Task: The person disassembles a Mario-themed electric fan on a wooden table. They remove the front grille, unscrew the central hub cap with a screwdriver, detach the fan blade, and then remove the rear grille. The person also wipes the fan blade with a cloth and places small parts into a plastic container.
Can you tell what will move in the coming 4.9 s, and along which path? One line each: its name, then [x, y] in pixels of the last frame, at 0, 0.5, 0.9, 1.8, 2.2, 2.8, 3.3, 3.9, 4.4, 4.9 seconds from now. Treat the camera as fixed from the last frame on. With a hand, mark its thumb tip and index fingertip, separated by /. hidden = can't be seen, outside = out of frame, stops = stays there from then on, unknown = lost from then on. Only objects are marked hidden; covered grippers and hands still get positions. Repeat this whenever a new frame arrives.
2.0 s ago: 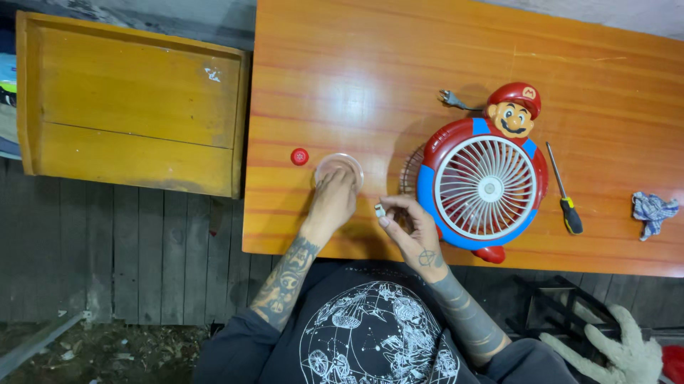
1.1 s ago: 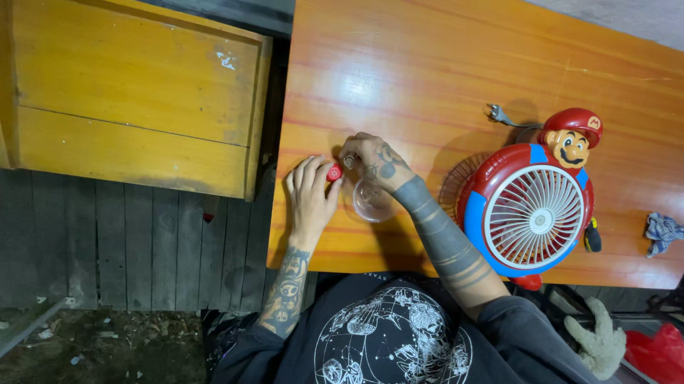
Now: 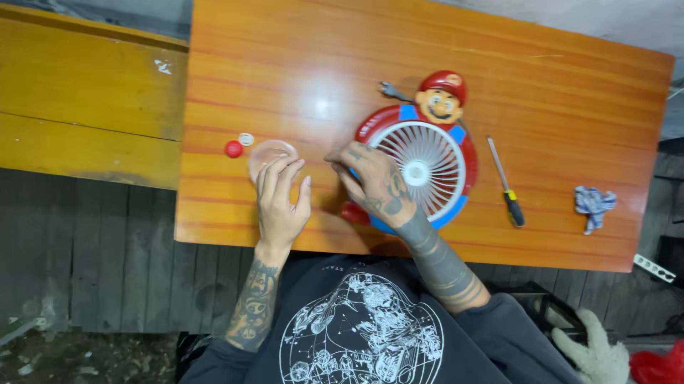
white round fan grille: [416, 172] [416, 172] [411, 171] [471, 184] [539, 212] [563, 209] [557, 196] [481, 173] [264, 51] [237, 22]
blue and white striped cloth: [593, 206] [593, 206] [593, 206] [593, 206] [593, 206] [589, 194] [600, 204] [551, 160] [319, 16] outside
left hand: [305, 179]/[300, 162] [408, 194]/[400, 176] [378, 185]/[376, 169] [430, 188]/[428, 160] [505, 191]/[508, 181] [532, 198]/[536, 188] [524, 188]/[529, 178] [439, 160]/[438, 148] [221, 38]/[207, 23] [213, 19]/[185, 2]
right hand: [337, 168]/[330, 159] [460, 198]/[461, 185] [430, 189]/[435, 169] [483, 208]/[494, 191] [560, 230]/[570, 217] [582, 198]/[586, 186] [568, 221]/[579, 206] [533, 162]/[543, 140] [312, 26]/[316, 3] outside

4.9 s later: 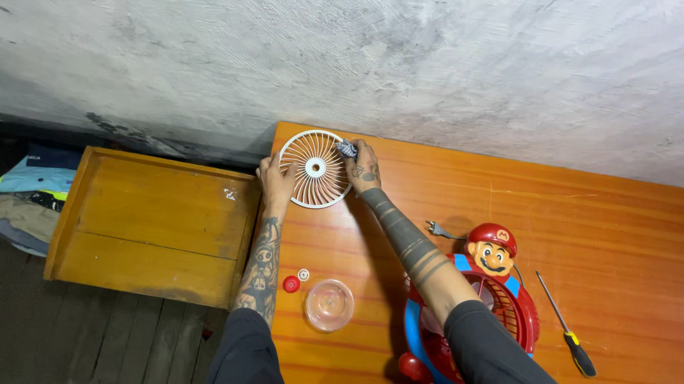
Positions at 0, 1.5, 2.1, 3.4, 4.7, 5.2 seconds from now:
white round fan grille: [315, 169] [342, 168] stops
blue and white striped cloth: [346, 149] [600, 343] [617, 345] [661, 370] stops
left hand: [296, 163]/[277, 151] [577, 383]/[581, 360] outside/[582, 366] [459, 325]/[464, 301] outside outside/[587, 365]
right hand: [349, 155]/[351, 139] [594, 346]/[601, 333] [614, 352]/[630, 340] [472, 317]/[479, 304] [555, 359]/[577, 348] [587, 351]/[599, 345]

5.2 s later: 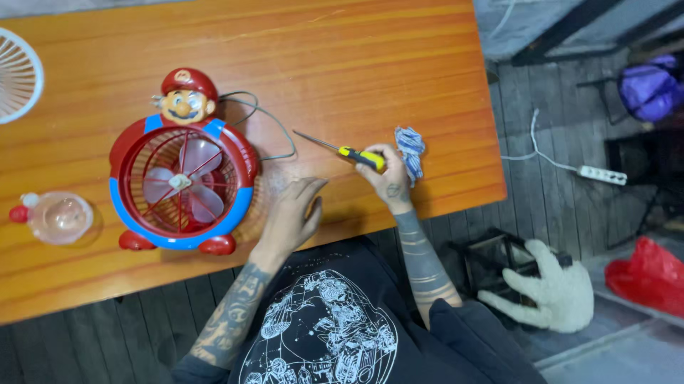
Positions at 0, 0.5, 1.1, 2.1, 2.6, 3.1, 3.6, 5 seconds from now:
yellow and black screwdriver: [346, 153] [324, 141] [220, 166] [202, 157] [203, 155] [183, 172] [193, 183] [188, 174]
small white plastic hub piece: [180, 182] [180, 182] [215, 187] [203, 185] [200, 184] [203, 184] stops
left hand: [318, 204]/[322, 181] [195, 204]/[180, 181] [229, 191]/[224, 176] [220, 190]/[219, 177] [219, 190]/[217, 178] [220, 189]/[218, 176] stops
right hand: [360, 166]/[368, 156] [345, 134]/[328, 98] [244, 167]/[235, 141] [222, 160]/[221, 136] [222, 154]/[220, 134] [207, 168]/[196, 165] [220, 159]/[194, 170] [187, 183]/[200, 151]

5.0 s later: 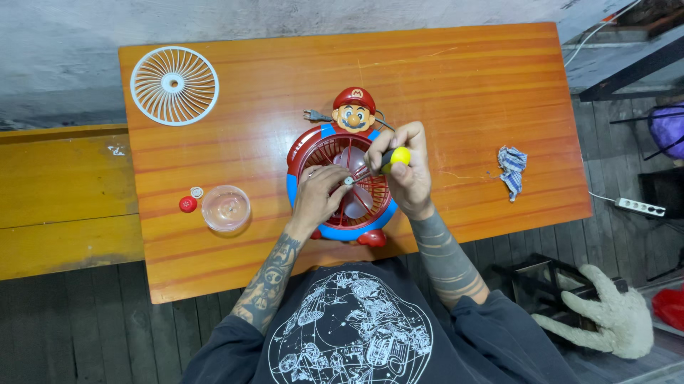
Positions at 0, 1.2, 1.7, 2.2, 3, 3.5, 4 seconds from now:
yellow and black screwdriver: [387, 161] [496, 158] [432, 174] [432, 178] [439, 173] stops
small white plastic hub piece: [348, 181] [421, 187] [433, 184] [420, 195] [398, 205] [327, 222] [275, 230]
left hand: [350, 185]/[348, 175] [421, 194]/[419, 179] [433, 191]/[430, 177] [425, 202]/[417, 190] [397, 208]/[396, 196] [327, 226]/[330, 215] [272, 232]/[282, 222]
right hand: [399, 166]/[396, 143] [523, 156]/[538, 142] [446, 195]/[458, 188] [441, 200]/[447, 186] [414, 213]/[412, 203] [341, 233]/[338, 221] [287, 242]/[280, 232]

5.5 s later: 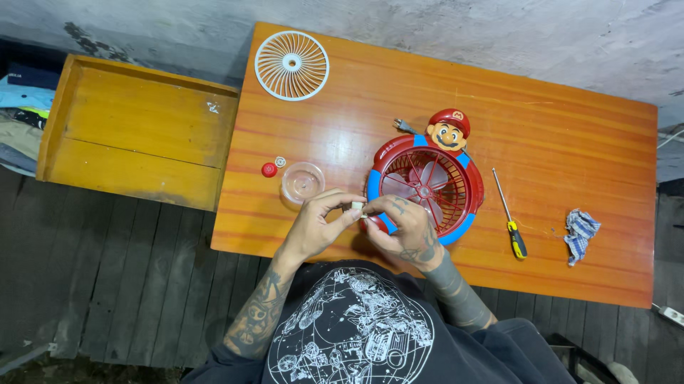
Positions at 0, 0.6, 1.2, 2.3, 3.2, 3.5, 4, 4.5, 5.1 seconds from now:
small white plastic hub piece: [357, 207] [356, 219] [351, 212] [305, 212] [303, 214] [307, 221] hidden hidden [286, 209]
left hand: [357, 213]/[362, 200] [357, 226]/[361, 212] [352, 220]/[354, 203] [311, 220]/[303, 210] [303, 220]/[304, 213] [304, 219]/[310, 217] [308, 218]/[315, 219] [307, 212]/[316, 213] [279, 206]/[281, 206]
right hand: [369, 224]/[368, 210] [369, 230]/[367, 224] [365, 221]/[362, 219] [316, 214]/[317, 208] [311, 220]/[309, 215] [309, 224]/[309, 218] [318, 231]/[313, 221] [317, 219]/[311, 208] [311, 189]/[310, 187]

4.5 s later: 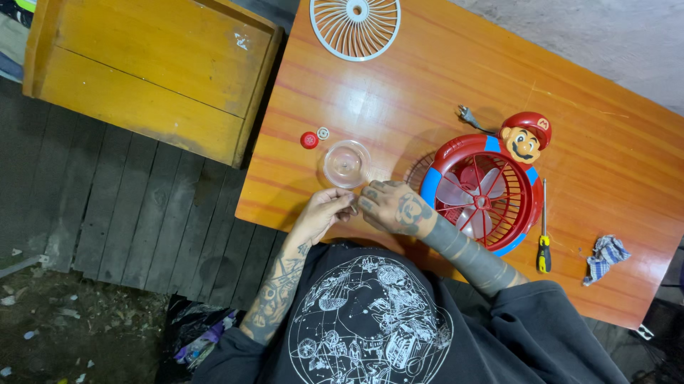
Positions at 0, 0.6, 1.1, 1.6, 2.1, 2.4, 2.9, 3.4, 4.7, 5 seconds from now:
small white plastic hub piece: hidden [328, 193] [339, 188] [349, 190] [351, 196] [353, 198] [354, 198] [320, 182] [429, 217] [412, 180]
left hand: [348, 198]/[356, 199] [323, 190]/[322, 187] [335, 191]/[336, 175] [350, 199]/[347, 179] [354, 204]/[351, 181] [359, 206]/[348, 189] [353, 205]/[351, 193] [312, 182]/[315, 170] [416, 214]/[417, 204] [327, 178]/[324, 169]
right hand: [367, 215]/[364, 202] [355, 173]/[355, 171] [350, 186]/[349, 180] [355, 191]/[354, 188] [360, 195]/[357, 192] [364, 197]/[360, 194] [363, 199]/[363, 197] [355, 183]/[362, 177] [445, 230]/[441, 216] [423, 187]/[417, 174]

